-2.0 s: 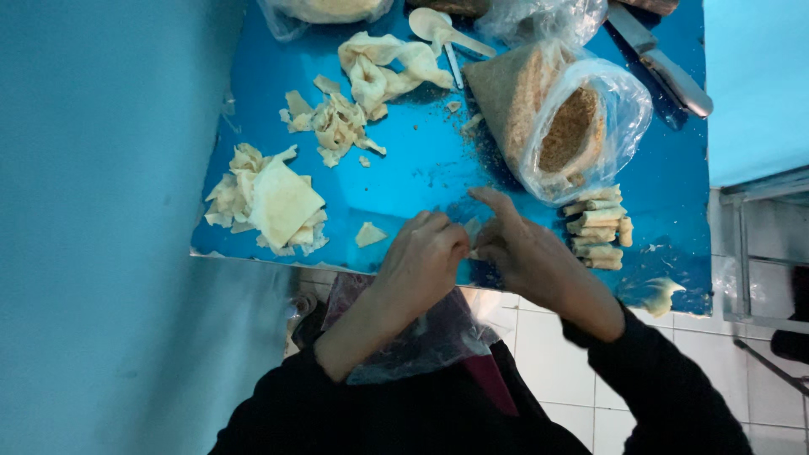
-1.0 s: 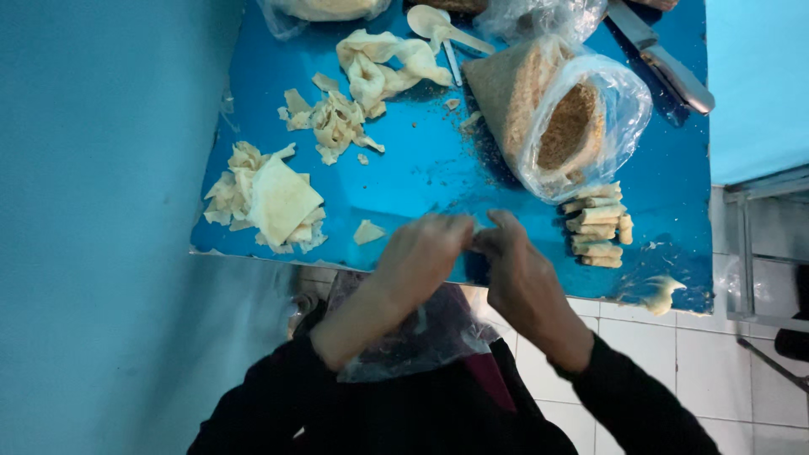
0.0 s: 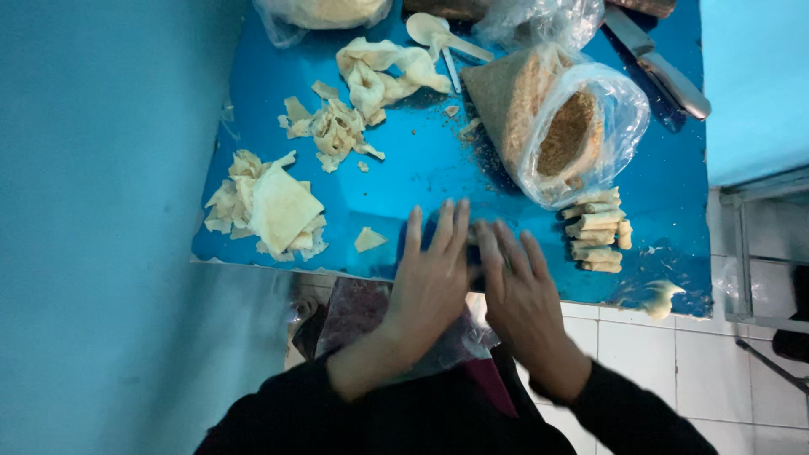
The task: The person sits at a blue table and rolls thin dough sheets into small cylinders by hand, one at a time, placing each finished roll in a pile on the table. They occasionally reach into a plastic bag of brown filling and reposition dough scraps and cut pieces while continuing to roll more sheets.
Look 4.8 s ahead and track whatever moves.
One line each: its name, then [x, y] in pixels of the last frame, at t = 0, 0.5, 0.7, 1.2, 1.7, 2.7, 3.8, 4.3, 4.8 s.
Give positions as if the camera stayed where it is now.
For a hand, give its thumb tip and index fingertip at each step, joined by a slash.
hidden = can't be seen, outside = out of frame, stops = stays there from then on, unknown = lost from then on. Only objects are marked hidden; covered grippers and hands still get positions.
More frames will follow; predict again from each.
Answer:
small dough roll: [473, 236] [499, 237] [637, 245] [638, 247] hidden hidden hidden hidden hidden
thin stack of wedge-shaped dough sheets: [283, 207] [283, 207] [283, 207] [287, 202] [276, 207] [376, 203] [392, 360] [392, 356] [405, 353]
left hand: [477, 262]/[471, 215] [419, 258]/[403, 211] [365, 249]/[351, 212] [293, 238]/[272, 207] [266, 221]/[260, 222] [291, 259]/[283, 239] [399, 341]/[406, 329] [400, 331]/[405, 325] [415, 333]/[419, 324]
right hand: [495, 279]/[484, 230] [505, 249]/[524, 208] [612, 250]/[653, 213] [630, 253]/[658, 225] [337, 234]/[313, 189] [414, 201]/[434, 139] [549, 333]/[537, 321] [470, 313]/[465, 308] [460, 306]/[455, 303]

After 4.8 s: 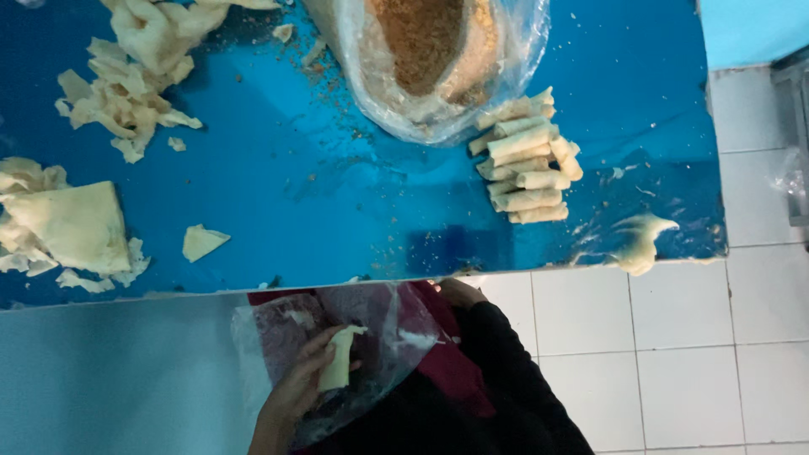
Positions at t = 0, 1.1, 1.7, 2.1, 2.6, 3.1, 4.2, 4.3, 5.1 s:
thin stack of wedge-shaped dough sheets: [338, 359] [353, 361] [368, 301] [373, 296] [166, 311] [106, 229] stops
wedge-shaped dough sheet: hidden hidden hidden [398, 290] [421, 290] [283, 246] [267, 282] [259, 279] [254, 270]
left hand: [340, 336]/[355, 319] [348, 342]/[359, 316] [341, 302]/[366, 284] [362, 309]/[372, 293] [115, 341]/[99, 319] [294, 314]/[279, 287] [249, 320]/[249, 304] [242, 320]/[240, 308] [200, 291]/[202, 269]
right hand: [422, 283]/[419, 279] [446, 275]/[451, 274] [377, 316]/[386, 289] [399, 310]/[412, 269] [395, 328]/[396, 305] [532, 283]/[488, 241] [285, 276]/[222, 238] [315, 244]/[243, 209] [285, 259]/[272, 192]

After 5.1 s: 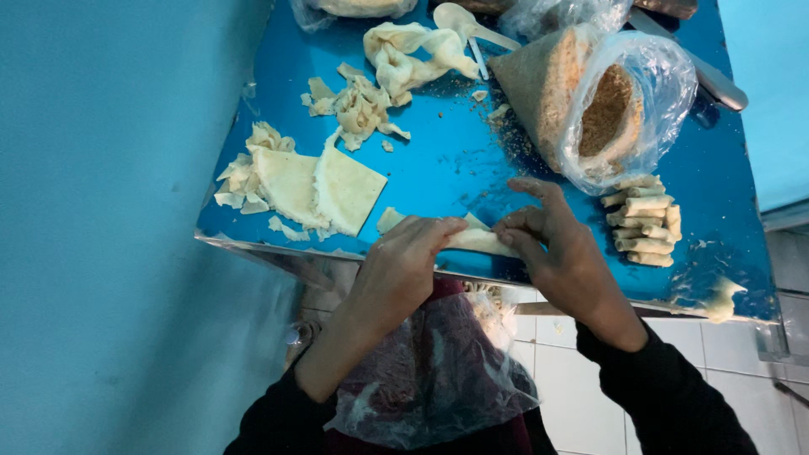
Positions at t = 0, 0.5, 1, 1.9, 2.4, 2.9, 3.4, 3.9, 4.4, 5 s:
wedge-shaped dough sheet: [479, 238] [478, 239] [483, 239] [484, 242] [493, 250] [490, 260] [616, 196] [485, 221] [515, 220] [496, 228]
wedge-shaped dough sheet: hidden hidden hidden hidden hidden hidden [382, 202] [367, 180] stops
left hand: [438, 243]/[460, 224] [428, 249]/[457, 236] [459, 255]/[476, 244] [459, 255]/[471, 248] [507, 279]/[494, 263] [487, 281]/[483, 276] [354, 204]/[357, 199] [479, 270]/[499, 227] [500, 219]/[500, 215] [462, 254]/[482, 251]
right hand: [507, 234]/[514, 186] [512, 236]/[512, 188] [509, 241]/[511, 199] [508, 248]/[510, 201] [515, 251]/[525, 196] [502, 269]/[523, 202] [612, 202]/[642, 158] [518, 253]/[503, 203] [550, 216]/[548, 164] [646, 104]/[670, 59]

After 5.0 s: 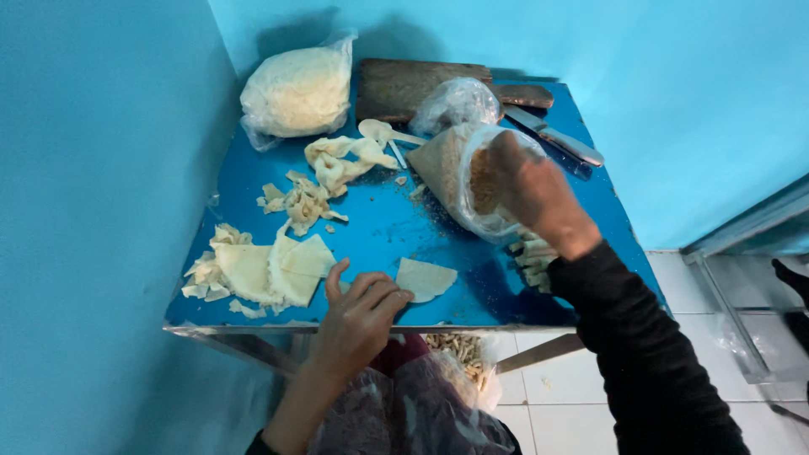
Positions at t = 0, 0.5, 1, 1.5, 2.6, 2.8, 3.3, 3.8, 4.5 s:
bunch of dough rolls: [535, 262] [535, 262] [535, 262] [535, 262] [552, 257] [552, 254] [549, 244] [578, 222] [641, 257]
left hand: [393, 305]/[408, 299] [391, 303]/[406, 297] [387, 303]/[404, 297] [393, 303]/[405, 297] [517, 244]/[517, 240] [520, 241]/[520, 235] [527, 240]/[529, 222] [556, 212]/[557, 184] [562, 278]/[554, 267]
right hand: [504, 172]/[504, 142] [512, 152]/[539, 109] [526, 153]/[554, 111] [538, 222]/[544, 194] [543, 295]/[543, 227] [537, 293]/[537, 220] [541, 257]/[544, 221] [565, 215]/[571, 193] [670, 261]/[645, 238]

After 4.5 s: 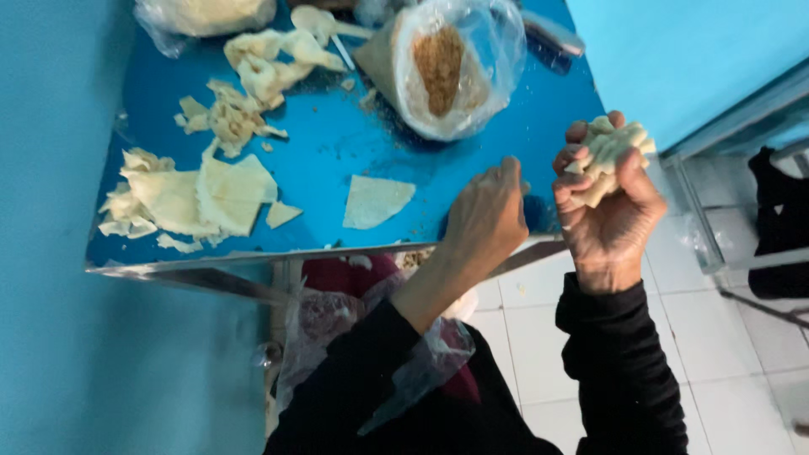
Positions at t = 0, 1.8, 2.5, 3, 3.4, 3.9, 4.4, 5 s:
right hand: [639, 156]/[615, 132] [370, 241]/[376, 241] [351, 220]/[353, 219] [413, 257]/[408, 253] [482, 293]/[469, 282] [423, 230]/[411, 217] [452, 76]/[436, 64] [460, 90]/[455, 61]

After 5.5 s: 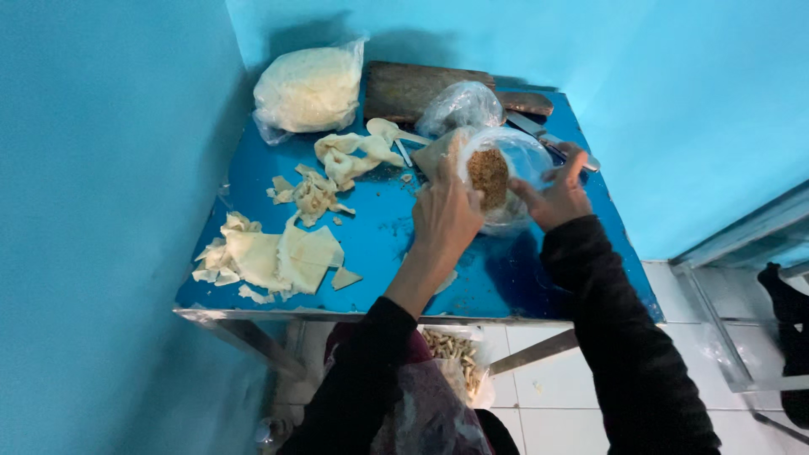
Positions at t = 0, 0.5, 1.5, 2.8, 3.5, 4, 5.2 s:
wedge-shaped dough sheet: [446, 279] [446, 279] [446, 279] [425, 277] [421, 274] [418, 268] [417, 257]
left hand: [482, 188]/[449, 152] [489, 163]/[457, 146] [395, 238]/[392, 220] [394, 291]/[389, 289] [412, 304]/[407, 289] [403, 282]/[404, 273] [402, 286]/[403, 277]
right hand: [498, 175]/[561, 126] [497, 183]/[533, 112] [474, 183]/[483, 143] [446, 273]/[437, 243] [437, 281]/[423, 243] [422, 276]/[398, 240] [429, 268]/[411, 236]

